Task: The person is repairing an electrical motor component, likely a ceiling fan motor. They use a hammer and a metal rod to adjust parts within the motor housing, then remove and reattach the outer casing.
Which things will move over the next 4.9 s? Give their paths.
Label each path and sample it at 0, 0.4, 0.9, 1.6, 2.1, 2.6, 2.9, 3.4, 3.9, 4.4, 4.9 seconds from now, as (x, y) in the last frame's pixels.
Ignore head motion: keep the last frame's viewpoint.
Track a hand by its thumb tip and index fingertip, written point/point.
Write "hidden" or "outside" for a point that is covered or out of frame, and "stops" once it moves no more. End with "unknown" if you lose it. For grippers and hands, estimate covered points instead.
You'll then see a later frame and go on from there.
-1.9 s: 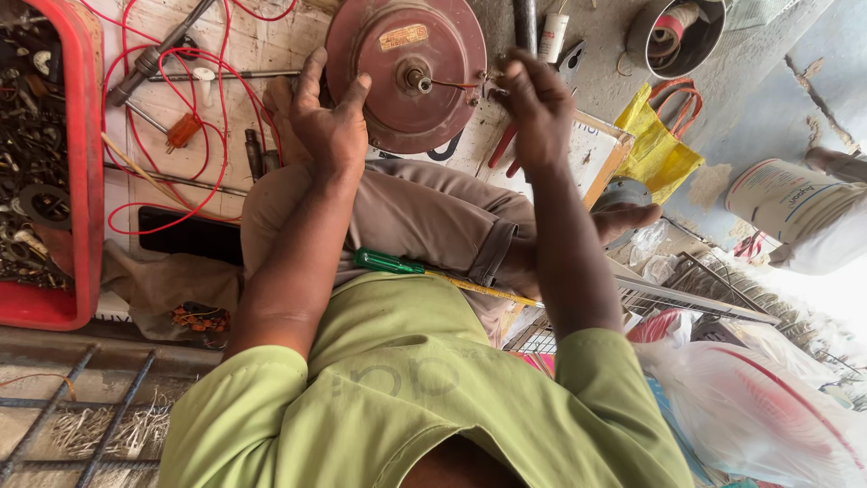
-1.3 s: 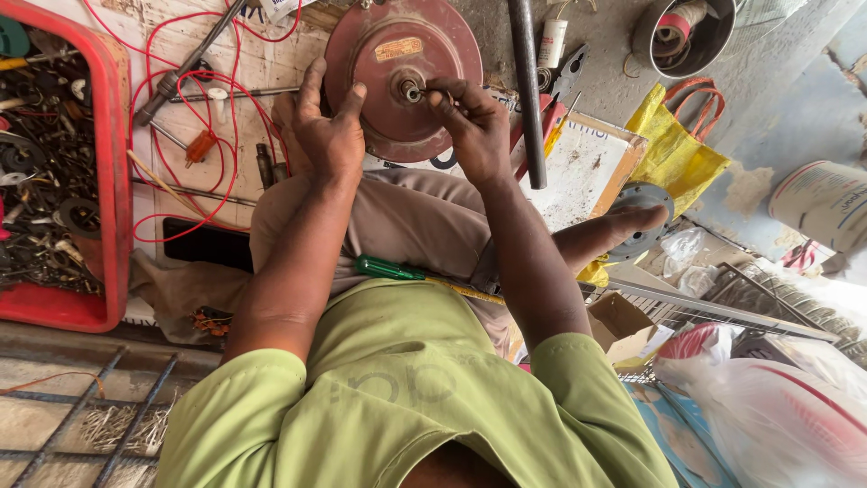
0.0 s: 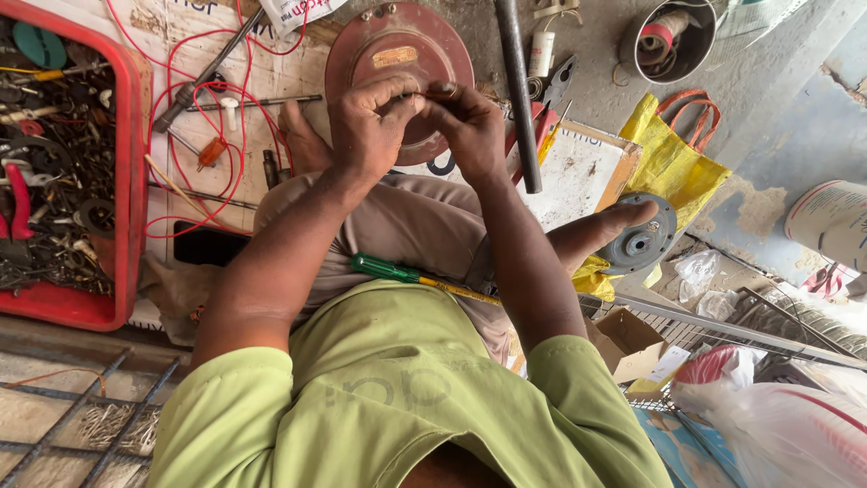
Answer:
left hand: (419, 100)/(414, 84) (390, 72)/(394, 64) (398, 74)/(402, 71) (408, 104)/(414, 83) (410, 105)/(419, 86) (413, 104)/(420, 81) (411, 104)/(417, 80) (404, 96)/(405, 86) (401, 90)/(404, 84) (389, 91)/(395, 87) (389, 86)/(391, 91)
right hand: (429, 102)/(429, 89) (592, 56)/(591, 61) (423, 97)/(434, 65) (429, 110)/(434, 93) (431, 102)/(426, 91) (434, 101)/(434, 86) (430, 101)/(431, 91) (424, 103)/(422, 88) (426, 93)/(422, 96) (418, 95)/(415, 95) (390, 124)/(394, 114)

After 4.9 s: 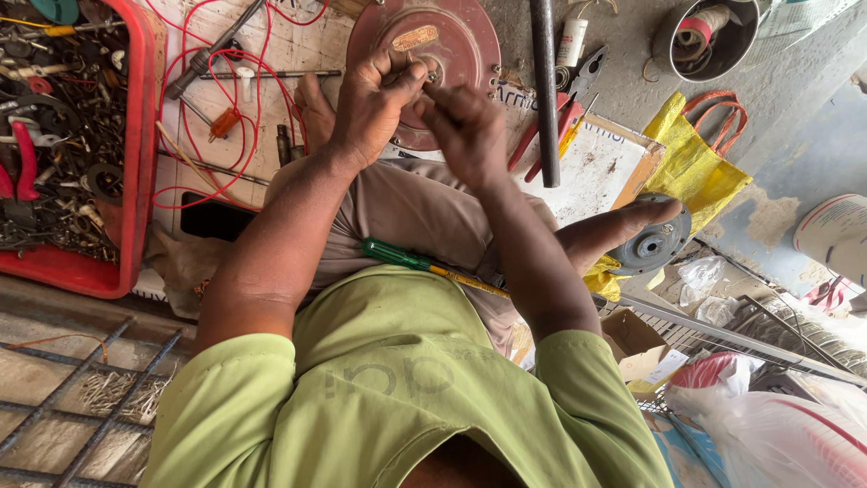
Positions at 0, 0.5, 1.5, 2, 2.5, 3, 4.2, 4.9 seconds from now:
maroon round motor cover: (425, 61) (427, 70) (426, 82) (437, 94) (429, 88) (430, 89) (425, 84) (438, 94)
hammer with black metal handle: (545, 88) (545, 88) (545, 88) (545, 88) (545, 88) (545, 88) (545, 88) (550, 63)
left hand: (423, 68)/(424, 73) (411, 57)/(410, 47) (430, 80)/(392, 39) (406, 113)/(360, 39) (404, 118)/(355, 31) (404, 119)/(353, 33) (402, 117)/(350, 32) (453, 121)/(425, 47)
right hand: (421, 109)/(426, 98) (499, 77)/(512, 69) (475, 87)/(490, 88) (495, 94)/(514, 67) (467, 93)/(462, 87) (447, 97)/(441, 78) (457, 84)/(461, 73) (547, 118)/(569, 105)

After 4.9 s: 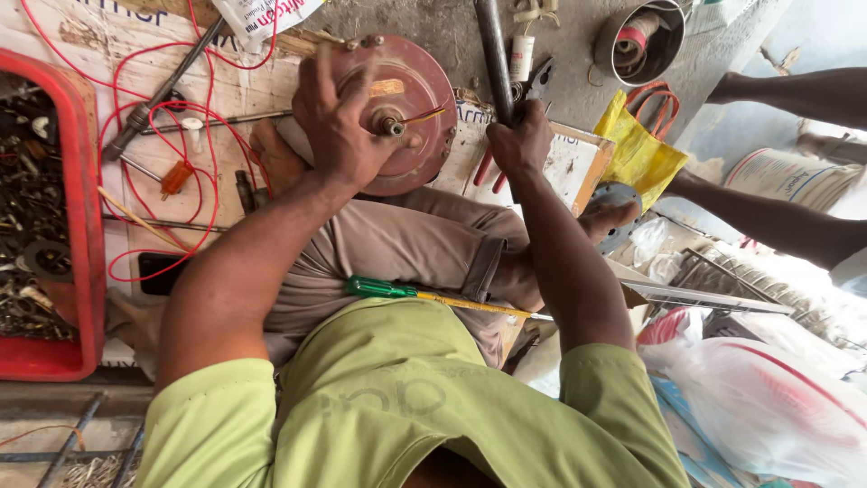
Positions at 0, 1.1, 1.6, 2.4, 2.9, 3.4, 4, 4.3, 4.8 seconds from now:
maroon round motor cover: (393, 115) (419, 121) (422, 130) (392, 80) (385, 93) (384, 86) (382, 91) (382, 89) (382, 83)
hammer with black metal handle: (497, 75) (716, 287) (746, 341) (528, 149) (513, 91) (506, 106) stops
left hand: (413, 144)/(376, 76) (470, 94)/(448, 64) (446, 87)/(434, 65) (413, 100)/(406, 50) (351, 91)/(289, 60) (363, 114)/(320, 81) (375, 116)/(327, 77) (413, 86)/(410, 63) (402, 87)/(401, 80)
right hand: (500, 125)/(518, 110) (635, 248)/(662, 220) (622, 275)/(651, 244) (520, 115)/(519, 79) (506, 104)/(519, 62) (420, 102)/(421, 88) (395, 103)/(399, 89) (425, 75)/(410, 71) (420, 96)/(419, 82)

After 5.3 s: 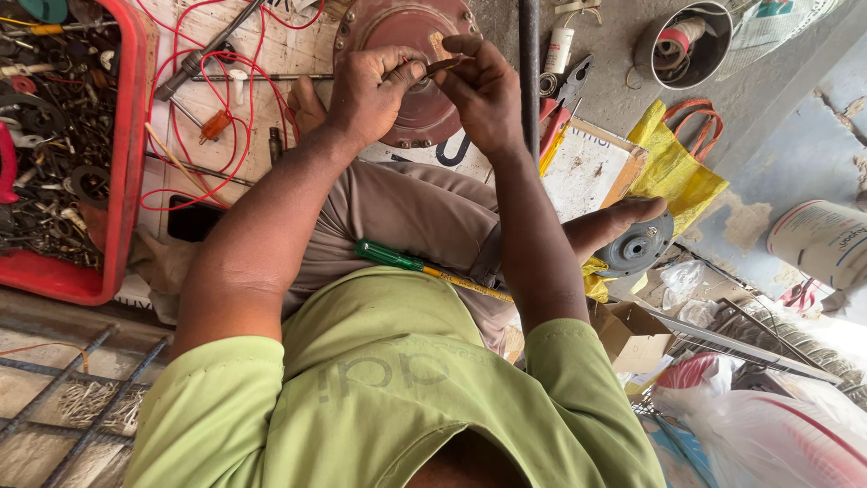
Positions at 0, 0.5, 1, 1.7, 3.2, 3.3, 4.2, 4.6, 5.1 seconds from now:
maroon round motor cover: (409, 61) (409, 61) (409, 61) (409, 61) (447, 60) (406, 56) (254, 42) (243, 46) (227, 51)
round metal lower motor housing: hidden hidden hidden hidden (393, 135) (393, 135) (393, 135) (394, 125) (395, 113)
left hand: (419, 66)/(424, 62) (423, 79)/(427, 63) (417, 86)/(421, 74) (416, 76)/(427, 66) (389, 38)/(344, 1) unknown
right hand: (440, 75)/(445, 46) (426, 74)/(429, 68) (434, 93)/(435, 88) (430, 75)/(425, 78) (610, 36)/(599, 26) (790, 3)/(736, 7) (481, 119)/(488, 115) (470, 111)/(474, 107) (466, 109)/(465, 105)

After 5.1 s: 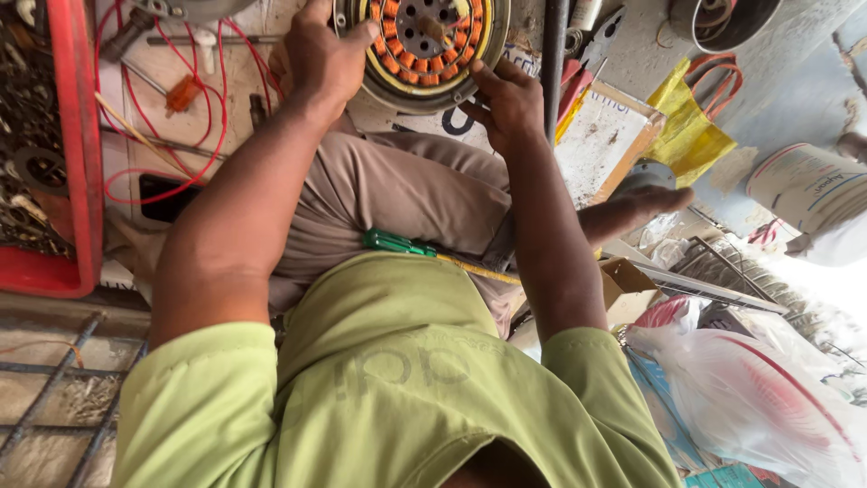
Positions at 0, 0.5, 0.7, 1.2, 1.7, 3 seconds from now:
copper-wound stator with shaft: (427, 27) (427, 44) (443, 71) (441, 133) (434, 120) (436, 56)
round metal lower motor housing: (421, 103) (425, 110) (436, 150) (443, 245) (428, 228) (417, 150)
yellow-edged metal rotor ring: (424, 91) (425, 94) (437, 112) (440, 191) (431, 185) (433, 119)
left hand: (371, 28)/(339, 1) (373, 27)/(347, 6) (386, 31)/(363, 11) (391, 92)/(386, 78) (388, 94)/(373, 65) (395, 33)/(400, 40)
right hand: (476, 62)/(472, 54) (477, 64)/(490, 49) (486, 60)/(487, 45) (477, 65)/(482, 78) (481, 37)/(484, 55) outside/(472, 4)

